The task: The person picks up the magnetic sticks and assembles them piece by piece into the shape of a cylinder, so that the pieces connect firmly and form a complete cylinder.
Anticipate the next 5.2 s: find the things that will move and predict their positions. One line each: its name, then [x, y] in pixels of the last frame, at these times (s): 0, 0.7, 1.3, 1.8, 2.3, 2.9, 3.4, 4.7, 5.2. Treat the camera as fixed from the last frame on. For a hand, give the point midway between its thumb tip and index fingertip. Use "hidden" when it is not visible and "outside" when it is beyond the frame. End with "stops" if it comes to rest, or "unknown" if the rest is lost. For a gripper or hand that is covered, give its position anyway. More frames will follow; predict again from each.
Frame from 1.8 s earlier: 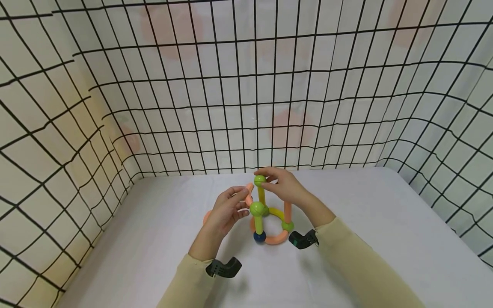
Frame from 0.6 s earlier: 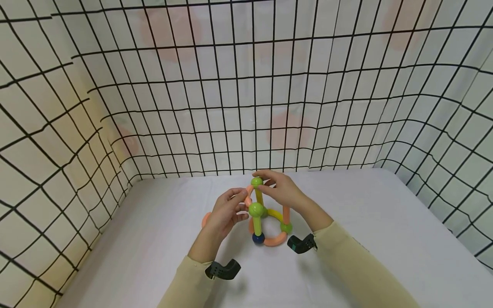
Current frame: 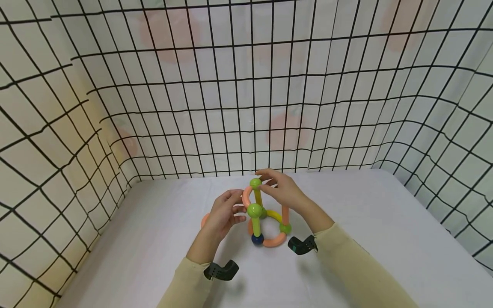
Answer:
curved pink magnetic stick: [246, 196] [246, 196] [246, 196] [246, 196] [246, 195] [247, 186] [254, 180] [261, 177] [262, 176]
left hand: [247, 191] [242, 213] [255, 223] [260, 231] [261, 236] [253, 227] [250, 217] [251, 210] [251, 209]
right hand: [260, 180] [293, 191] [291, 217] [287, 227] [287, 227] [284, 230] [278, 232] [281, 220] [294, 186]

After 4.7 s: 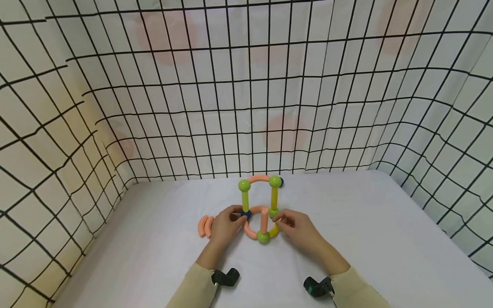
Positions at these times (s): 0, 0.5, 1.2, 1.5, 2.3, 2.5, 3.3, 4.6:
dark blue magnetic ball: [281, 182] [281, 182] [281, 182] [281, 182] [282, 180] [286, 181] [289, 184] [265, 206]
left hand: [249, 211] [249, 211] [249, 211] [249, 211] [249, 211] [249, 211] [239, 205] [270, 215]
right hand: [279, 222] [291, 187] [285, 179] [282, 181] [284, 180] [289, 177] [291, 180] [267, 203]

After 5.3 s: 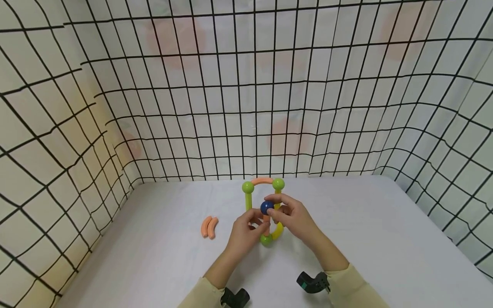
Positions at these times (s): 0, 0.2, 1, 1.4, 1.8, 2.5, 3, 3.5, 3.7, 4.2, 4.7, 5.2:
curved pink magnetic stick: [263, 181] [263, 180] [262, 180] [262, 180] [263, 180] [263, 180] [262, 180] [263, 180] [265, 181] [273, 180] stops
left hand: [272, 217] [273, 217] [272, 219] [272, 218] [272, 218] [249, 215] [251, 220] [253, 220] [253, 220] [258, 216] [258, 217] [240, 211]
right hand: [269, 205] [271, 204] [270, 205] [272, 204] [276, 200] [288, 201] [279, 209] [281, 211] [283, 212] [289, 214] stops

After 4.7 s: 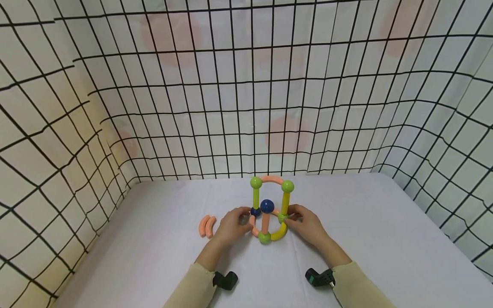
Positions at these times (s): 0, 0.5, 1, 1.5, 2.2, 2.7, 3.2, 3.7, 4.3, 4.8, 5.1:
curved pink magnetic stick: [202, 226] [202, 226] [203, 226] [204, 226] [203, 223] [201, 222] [198, 220] [201, 211] [219, 204] [237, 201] [245, 198]
left hand: [256, 216] [238, 210] [222, 210] [207, 215] [207, 220] [209, 219] [205, 216] [206, 207] [223, 199] [241, 194] [248, 191]

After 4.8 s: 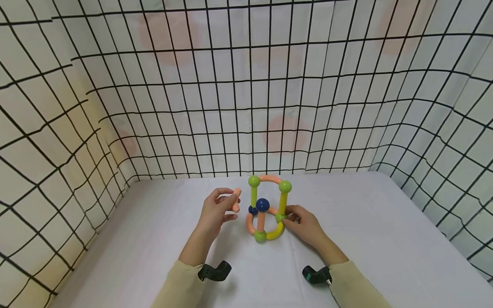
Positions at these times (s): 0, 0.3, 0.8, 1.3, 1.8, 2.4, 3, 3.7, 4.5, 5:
curved pink magnetic stick: [235, 199] [243, 196] [247, 194] stops
left hand: [239, 193] [246, 189] [251, 186] [248, 188] [248, 189] [249, 189] [250, 189] [248, 190] [245, 213] [261, 226]
right hand: [286, 215] [286, 215] [286, 215] [286, 212] [300, 192] [264, 205] [262, 207] [301, 191] [288, 206] [285, 213]

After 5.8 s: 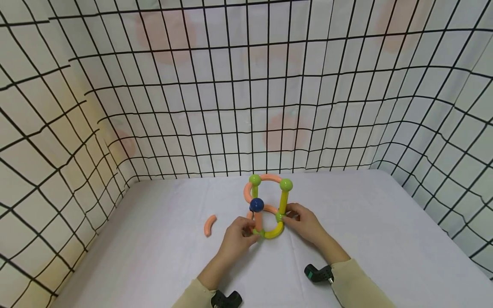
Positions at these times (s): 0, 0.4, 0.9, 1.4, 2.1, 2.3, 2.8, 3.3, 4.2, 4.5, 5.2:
curved pink magnetic stick: [271, 177] [274, 177] [278, 179] [279, 178] [277, 178] [277, 178] [278, 178] [280, 179] [285, 190] [284, 194] [284, 196]
dark blue magnetic ball: [257, 204] [252, 201] [248, 197] [248, 196] [247, 195] [248, 194] [248, 194] [247, 193] [245, 187] stops
curved pink magnetic stick: [247, 192] [247, 186] [249, 181] [250, 181] [249, 179] [249, 179] [250, 179] [252, 179] [258, 178] [261, 178] [262, 178]
left hand: [262, 230] [258, 228] [254, 222] [252, 217] [253, 216] [253, 216] [254, 217] [251, 218] [247, 214] [246, 214] [240, 211]
right hand: [286, 213] [285, 215] [283, 218] [283, 215] [282, 215] [282, 214] [281, 218] [280, 220] [272, 229] [269, 231] [281, 218]

